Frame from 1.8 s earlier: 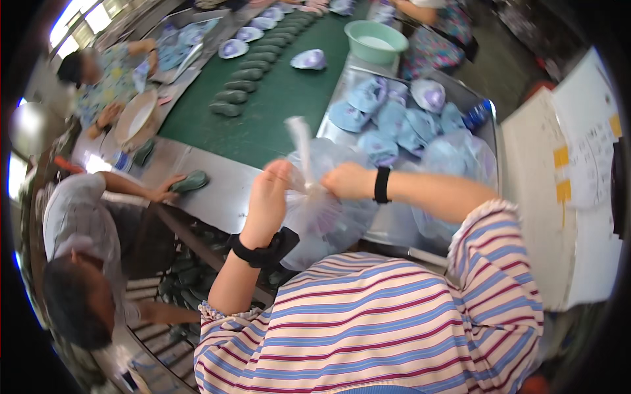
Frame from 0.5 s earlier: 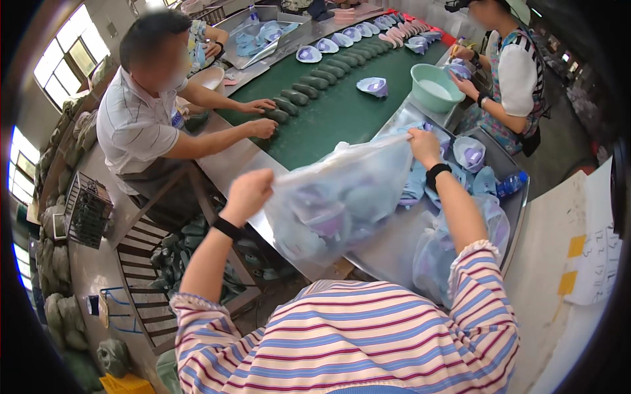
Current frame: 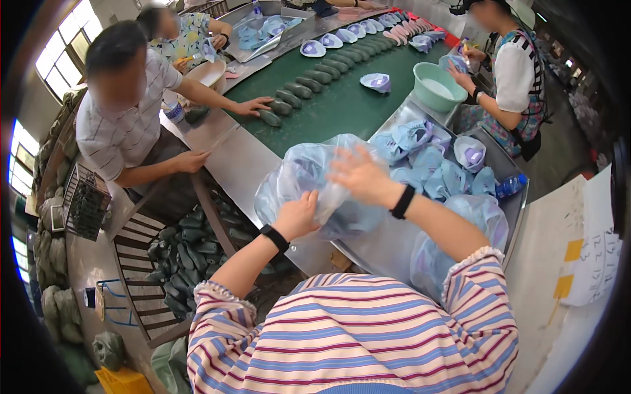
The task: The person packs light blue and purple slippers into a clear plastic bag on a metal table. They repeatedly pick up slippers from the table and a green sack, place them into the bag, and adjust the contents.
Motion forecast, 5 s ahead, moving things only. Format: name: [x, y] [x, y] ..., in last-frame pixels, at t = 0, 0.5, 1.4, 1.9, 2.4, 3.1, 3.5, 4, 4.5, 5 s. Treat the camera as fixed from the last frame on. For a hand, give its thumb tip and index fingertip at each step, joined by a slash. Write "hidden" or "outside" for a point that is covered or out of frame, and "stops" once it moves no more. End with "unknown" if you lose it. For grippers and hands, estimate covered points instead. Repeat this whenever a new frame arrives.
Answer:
clear plastic bag of shoe uppers: [320, 189] [323, 197] [315, 203] [322, 195] [324, 217] [324, 219] [329, 214] stops
stack of blue and purple shoe uppers: hidden hidden hidden [311, 180] [311, 180] [311, 180] [309, 182] [342, 188] [370, 169] [454, 174]
left hand: [317, 229]/[317, 205] [243, 226]/[254, 214] [265, 223]/[253, 201] [263, 198]/[262, 190] [256, 206]/[255, 200] [276, 253]/[277, 239] [304, 235]/[300, 211] [264, 208]/[268, 194] [275, 178]/[279, 167] [271, 197]/[277, 188]
right hand: [353, 182]/[338, 174] [414, 141]/[419, 119] [364, 176]/[359, 162] [340, 146]/[342, 141] [395, 173]/[389, 169] [379, 225]/[377, 221] [311, 184]/[331, 160] [361, 183]/[357, 165] [396, 162]/[388, 142] [465, 159]/[463, 147]

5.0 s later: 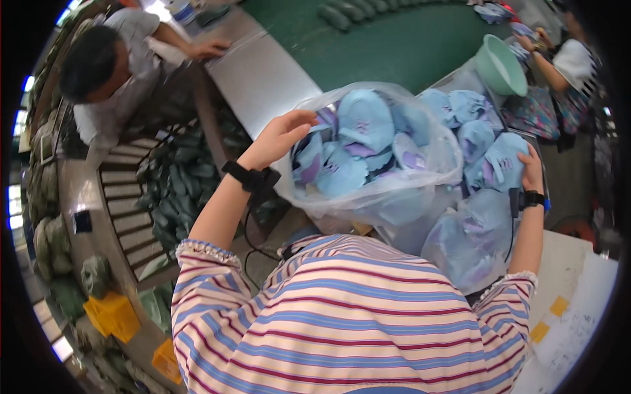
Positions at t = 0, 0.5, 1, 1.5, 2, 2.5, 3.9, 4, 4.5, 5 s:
stack of blue and purple shoe uppers: [503, 163] [434, 168] [490, 173] [525, 184] [532, 195] [522, 219] outside outside outside outside
bundle of blue and purple shoe uppers: hidden hidden hidden hidden hidden hidden hidden hidden [319, 118] [332, 133]
left hand: [308, 127]/[315, 116] [369, 126]/[364, 104] [360, 109]/[360, 92] [452, 154]/[449, 132] [453, 170]/[452, 160] [463, 155]/[461, 139] outside [330, 4]/outside [298, 154]/[293, 111] [313, 159]/[314, 126]
right hand: [520, 154]/[520, 140] [455, 166]/[451, 133] [519, 171]/[515, 148] [552, 202]/[544, 172] [551, 194]/[551, 185] [545, 225]/[547, 209] [380, 172]/[374, 151] [376, 166]/[370, 145] [335, 153]/[325, 119] [329, 128]/[339, 103]

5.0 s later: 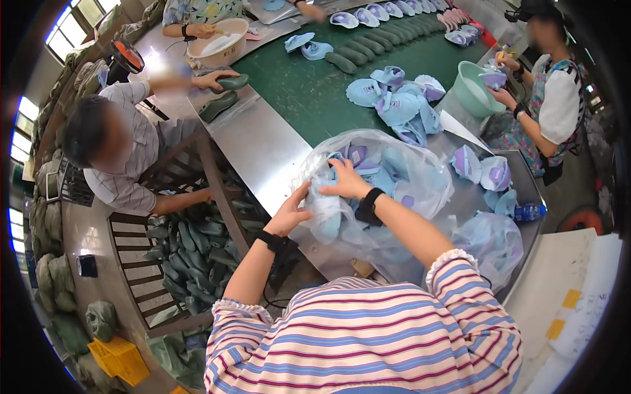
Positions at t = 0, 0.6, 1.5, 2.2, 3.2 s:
bundle of blue and purple shoe uppers: [327, 192] [338, 193] [361, 166] [381, 160] [441, 151]
left hand: [313, 218]/[310, 187] [320, 213]/[317, 193] [337, 161]/[347, 149] [368, 190]/[374, 172] [317, 179]/[318, 178]
right hand: [324, 188]/[331, 163] [345, 189]/[343, 171] [405, 175]/[412, 143] [422, 180]/[409, 160] [372, 184]/[371, 161]

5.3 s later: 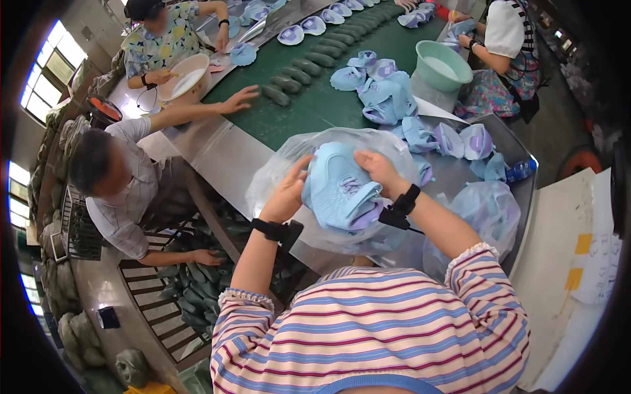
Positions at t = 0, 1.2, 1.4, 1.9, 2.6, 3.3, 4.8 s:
stack of light blue shoe uppers: hidden [317, 161] [324, 167] [389, 190] [413, 190] [376, 170] [410, 227]
left hand: [306, 182]/[314, 164] [322, 191]/[323, 169] [335, 212]/[335, 187] [343, 183]/[331, 165] [329, 189]/[332, 189] [370, 204]/[354, 184] [340, 190]/[330, 192]
right hand: [356, 150]/[345, 161] [342, 198]/[343, 186] [335, 198]/[335, 177] [413, 177]/[403, 163] [414, 164]/[406, 163] [396, 172]/[396, 144] [397, 245]/[387, 217]

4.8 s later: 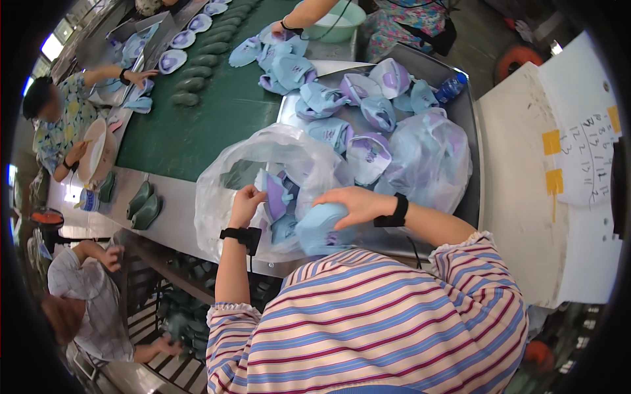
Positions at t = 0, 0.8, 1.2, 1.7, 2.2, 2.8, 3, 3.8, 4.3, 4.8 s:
stack of light blue shoe uppers: [323, 229] [292, 205] [264, 211] [262, 216] [240, 213] [184, 181] [186, 191] [137, 136] stops
blue shoe upper with purple lining: [369, 158] [369, 158] [369, 158] [368, 150] [370, 140] [315, 127] [308, 192] [306, 159] [350, 199] [365, 264]
left hand: [264, 193]/[256, 200] [247, 218]/[246, 198] [247, 218]/[250, 210] [244, 220]/[245, 213] [219, 224]/[218, 210] [183, 199]/[171, 189] [173, 201]/[163, 197] [304, 190]/[289, 150] [307, 211]/[326, 180] [334, 246]/[323, 213]
right hand: [339, 228]/[316, 205] [315, 189]/[288, 162] [365, 159]/[365, 144] [360, 168]/[352, 157] [382, 135]/[378, 134] [347, 135]/[338, 120] [339, 181]/[330, 164] [318, 194]/[309, 165] [396, 230]/[407, 196] [380, 290]/[367, 263]

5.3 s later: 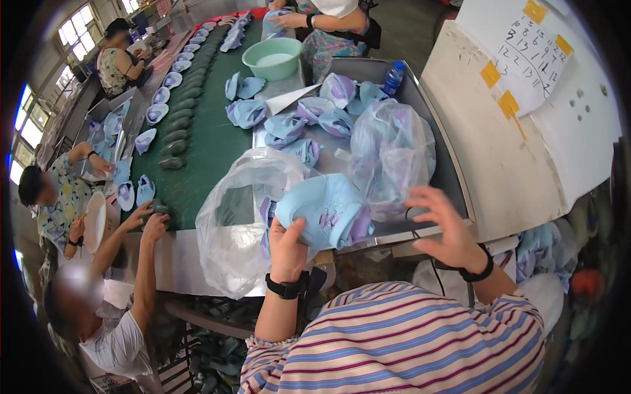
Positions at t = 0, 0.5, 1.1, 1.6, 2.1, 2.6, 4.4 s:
blue shoe upper with purple lining: [323, 212] [414, 244] [501, 301] [528, 348] [486, 366] [495, 363] hidden
left hand: [302, 218]/[298, 201] [381, 232]/[385, 209] [501, 291]/[501, 277] [515, 287]/[515, 288] [495, 300]/[497, 300] [496, 327]/[500, 322] [386, 267]/[382, 251]
right hand: [419, 241]/[423, 188] [436, 289]/[456, 224] [491, 332]/[505, 307] [529, 362]/[535, 353] [482, 373]/[485, 375] [490, 364]/[497, 365] [579, 325]/[590, 291]

